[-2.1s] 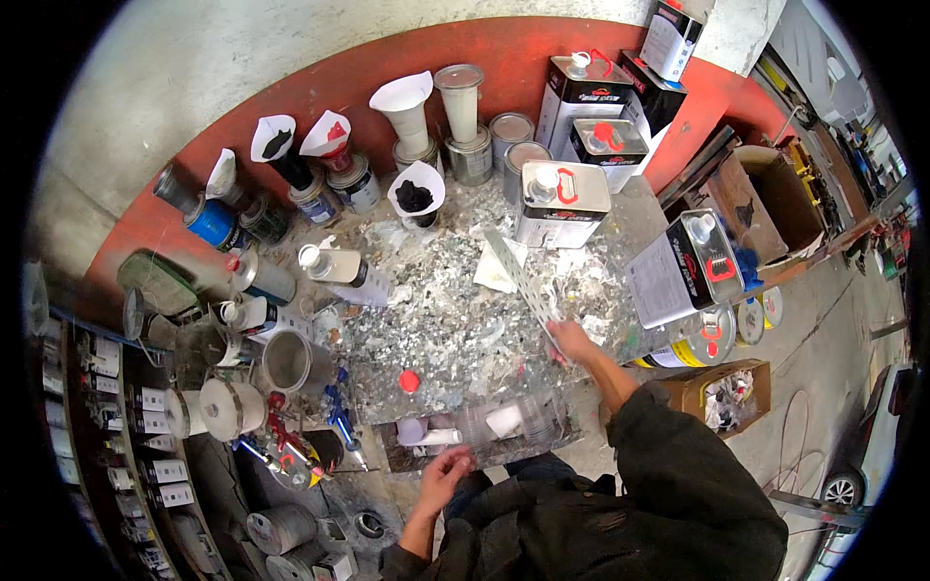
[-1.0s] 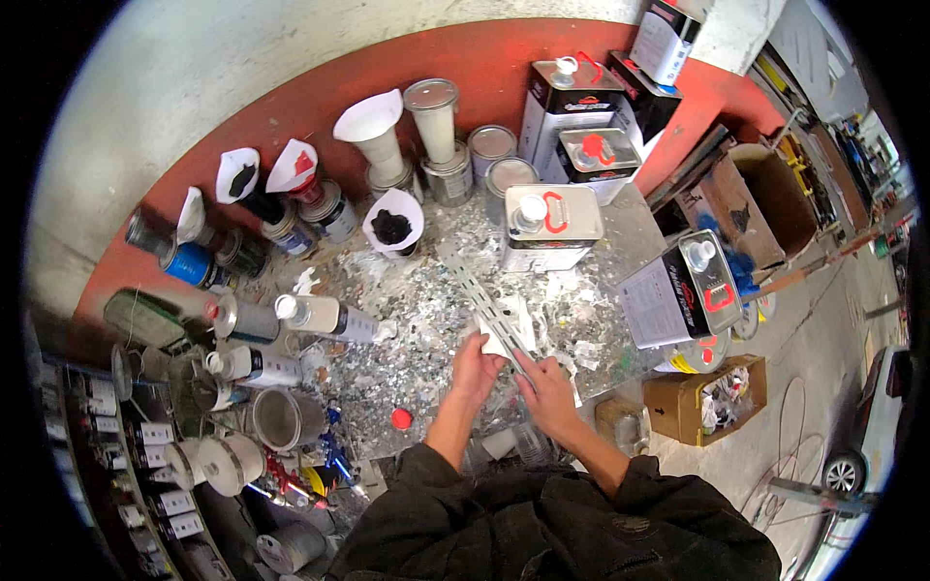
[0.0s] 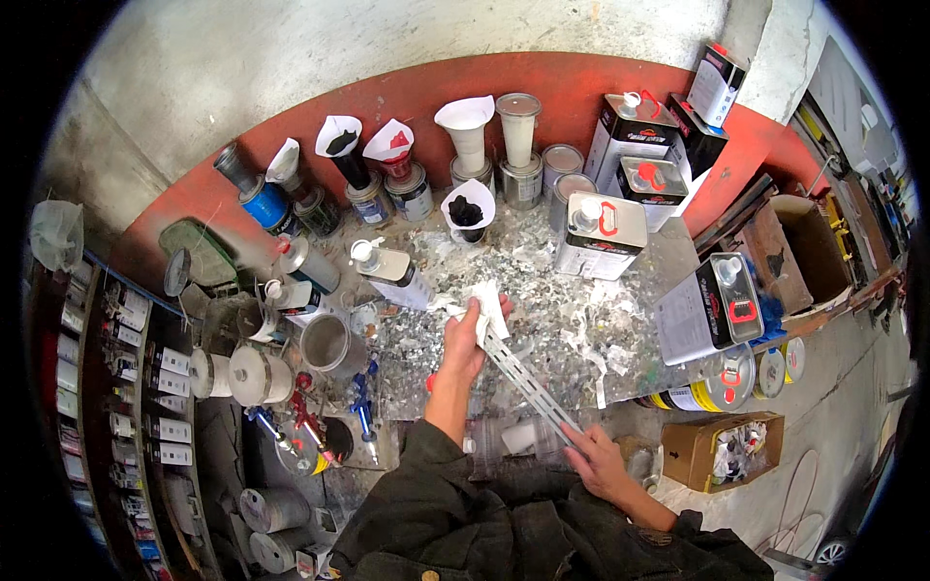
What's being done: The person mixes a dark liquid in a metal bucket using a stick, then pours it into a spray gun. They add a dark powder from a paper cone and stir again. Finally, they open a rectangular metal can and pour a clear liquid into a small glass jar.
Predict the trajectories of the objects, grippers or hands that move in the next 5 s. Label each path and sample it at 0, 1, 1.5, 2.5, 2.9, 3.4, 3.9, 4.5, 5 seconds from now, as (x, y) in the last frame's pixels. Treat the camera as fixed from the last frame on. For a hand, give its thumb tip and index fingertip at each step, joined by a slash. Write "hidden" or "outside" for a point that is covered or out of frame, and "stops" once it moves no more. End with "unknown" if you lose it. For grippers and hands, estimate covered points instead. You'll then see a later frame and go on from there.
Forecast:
perforated metal mixing stick: (526, 385) (545, 413) (644, 312) (621, 238) stops
white wiping cloth: (487, 309) (482, 350) (479, 266) (474, 251) stops
clear plastic cup: (551, 438) (551, 438) (551, 438) (551, 438) (542, 436) (532, 434) (444, 447) (422, 448) (457, 410)
left hand: (473, 299)/(492, 295) (471, 334)/(466, 357) (492, 317)/(474, 289) (433, 472)/(435, 490) (415, 500)/(411, 503) (413, 498)/(411, 500) (426, 464)/(422, 446) (436, 454)/(434, 436) (463, 427)/(454, 416)
right hand: (567, 454)/(564, 426) (597, 467)/(592, 443) (660, 396)/(669, 371) (621, 372)/(619, 372) (525, 427)/(524, 419) (518, 446)/(523, 416) (444, 457)/(452, 427) (545, 424)/(546, 408) (666, 299)/(647, 302)

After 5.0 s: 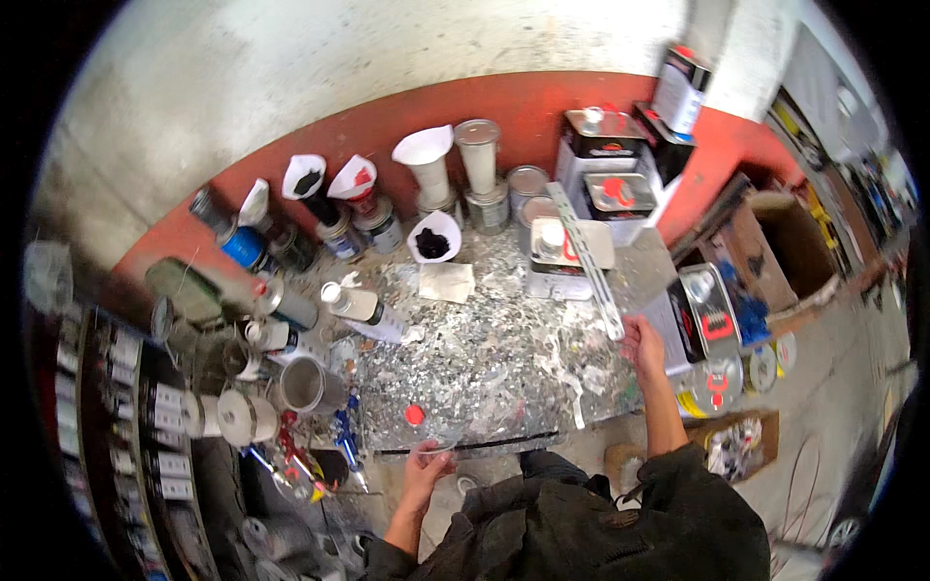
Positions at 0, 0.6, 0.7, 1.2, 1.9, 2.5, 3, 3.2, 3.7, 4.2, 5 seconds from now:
perforated metal mixing stick: (586, 259) (582, 259) (582, 262) (576, 262) (540, 248) (497, 244) stops
clear plastic cup: (437, 440) (466, 441) (467, 439) (457, 432) (436, 431) (434, 436) (434, 434) (434, 432) (434, 426) (433, 412) (447, 342)
beige-topped rectangular can with white spout: (567, 257) (567, 257) (567, 257) (561, 254) (527, 241) (498, 240) stops
small rectangular can with red cap: (680, 90) (680, 90) (680, 90) (680, 90) (680, 90) (680, 90) (680, 90) (681, 94) (694, 95) (628, 266) (571, 277)
left hand: (445, 456)/(436, 445) (476, 442)/(463, 435) (475, 439)/(462, 431) (460, 430)/(449, 423) (433, 424)/(432, 420) (422, 426)/(423, 421) (420, 427)/(420, 415) (425, 428)/(417, 415) (431, 426)/(424, 419) (442, 421)/(430, 406) (465, 359)/(440, 334)
right hand: (641, 317)/(622, 320) (597, 312)/(591, 315) (597, 306)/(592, 308) (591, 277)/(587, 218) (546, 265)/(548, 205) (502, 260)/(518, 213) (671, 104)/(697, 102) (676, 92)/(705, 99) (699, 89)/(726, 99) (638, 259)/(644, 223) (637, 280)/(645, 267)

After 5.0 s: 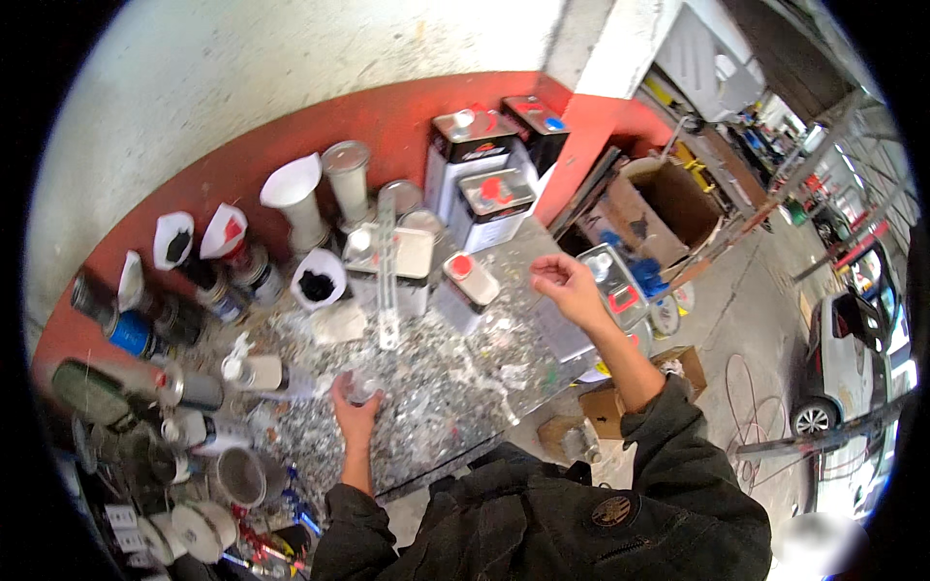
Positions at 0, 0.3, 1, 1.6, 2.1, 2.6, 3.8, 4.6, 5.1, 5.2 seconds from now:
clear plastic cup: (360, 386) (366, 366) (363, 361) (363, 361) (363, 361) hidden hidden hidden hidden hidden
large black and white can with red handle: (533, 138) (533, 138) (532, 137) (588, 98) (645, 218) (557, 377) (543, 341) stops
blue plastic cap: (554, 123) (554, 123) (554, 123) (633, 86) (608, 216) (541, 406) (514, 359) (517, 360) (528, 361) (527, 361)
left hand: (380, 395)/(348, 377) (378, 384)/(340, 368) (406, 514)/(381, 519) (408, 498)/(378, 495) (382, 491)/(358, 480) (349, 495)/(334, 480) (525, 381)/(500, 350) (531, 379)/(513, 349) (528, 380)/(531, 351) (528, 380)/(530, 352)
right hand: (536, 281)/(540, 266) (590, 167)/(585, 166) (511, 115)/(532, 121) (581, 36)/(598, 51) (652, 60)/(680, 90) (546, 328)/(548, 347) (560, 310)/(568, 302) stops

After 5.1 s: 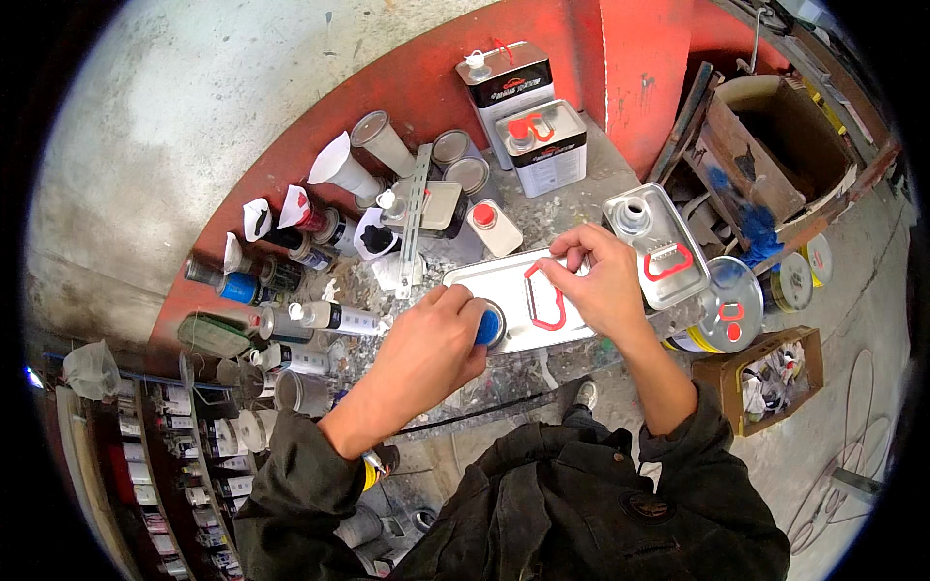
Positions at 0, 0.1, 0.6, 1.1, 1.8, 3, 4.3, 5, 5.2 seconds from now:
large black and white can with red handle: (520, 302) (520, 302) (519, 302) (519, 301) (518, 302) (524, 300) (484, 314) (482, 321) (481, 324)
blue plastic cap: (485, 325) (485, 325) (488, 325) (491, 324) hidden (484, 325) (505, 320) stops
left hand: (472, 349)/(476, 317) (473, 348)/(476, 317) (472, 350)/(472, 323) (471, 352)/(474, 325) (473, 353)/(472, 332) (480, 332)/(488, 309) (531, 343)/(490, 296) (566, 322)/(509, 273) (561, 327)/(504, 273)
right hand: (545, 266)/(560, 256) (546, 266)/(560, 255) (546, 266)/(559, 255) (544, 266)/(557, 256) (544, 268)/(555, 259) (556, 263)/(569, 249) (520, 322)/(535, 323) (559, 286)/(560, 268) (549, 287)/(552, 264)

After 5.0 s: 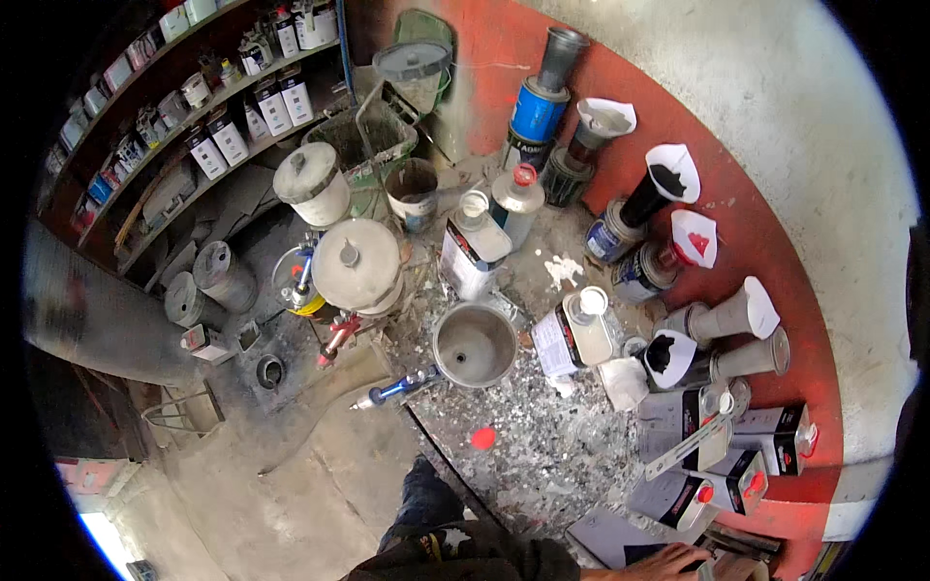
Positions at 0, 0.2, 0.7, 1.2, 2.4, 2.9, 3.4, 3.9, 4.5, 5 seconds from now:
large black and white can with red handle: (625, 540) (625, 545) (655, 568) outside outside outside outside outside outside outside

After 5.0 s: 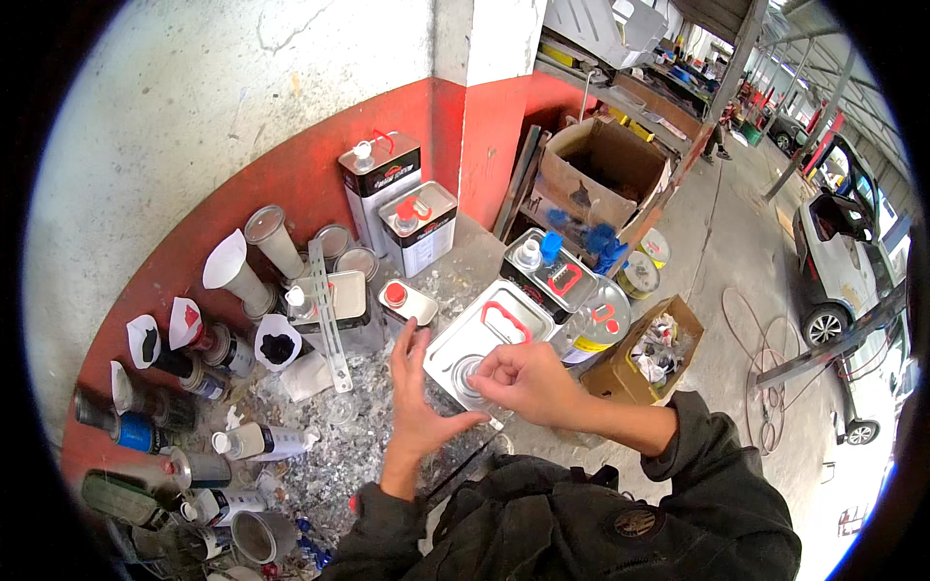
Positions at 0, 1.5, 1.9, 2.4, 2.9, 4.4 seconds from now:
large black and white can with red handle: (490, 347) (463, 350) (468, 351) (471, 349) (472, 360) (472, 359)
left hand: (481, 400)/(447, 343) (458, 372)/(504, 332) (489, 407)/(485, 313) (536, 403)/(515, 325) (526, 373)/(512, 343) (520, 374)/(506, 334)
right hand: (476, 383)/(488, 384) (494, 373)/(502, 374) (514, 341)/(523, 333) (516, 349)/(524, 350) (508, 357)/(523, 344) (603, 355)/(611, 354)

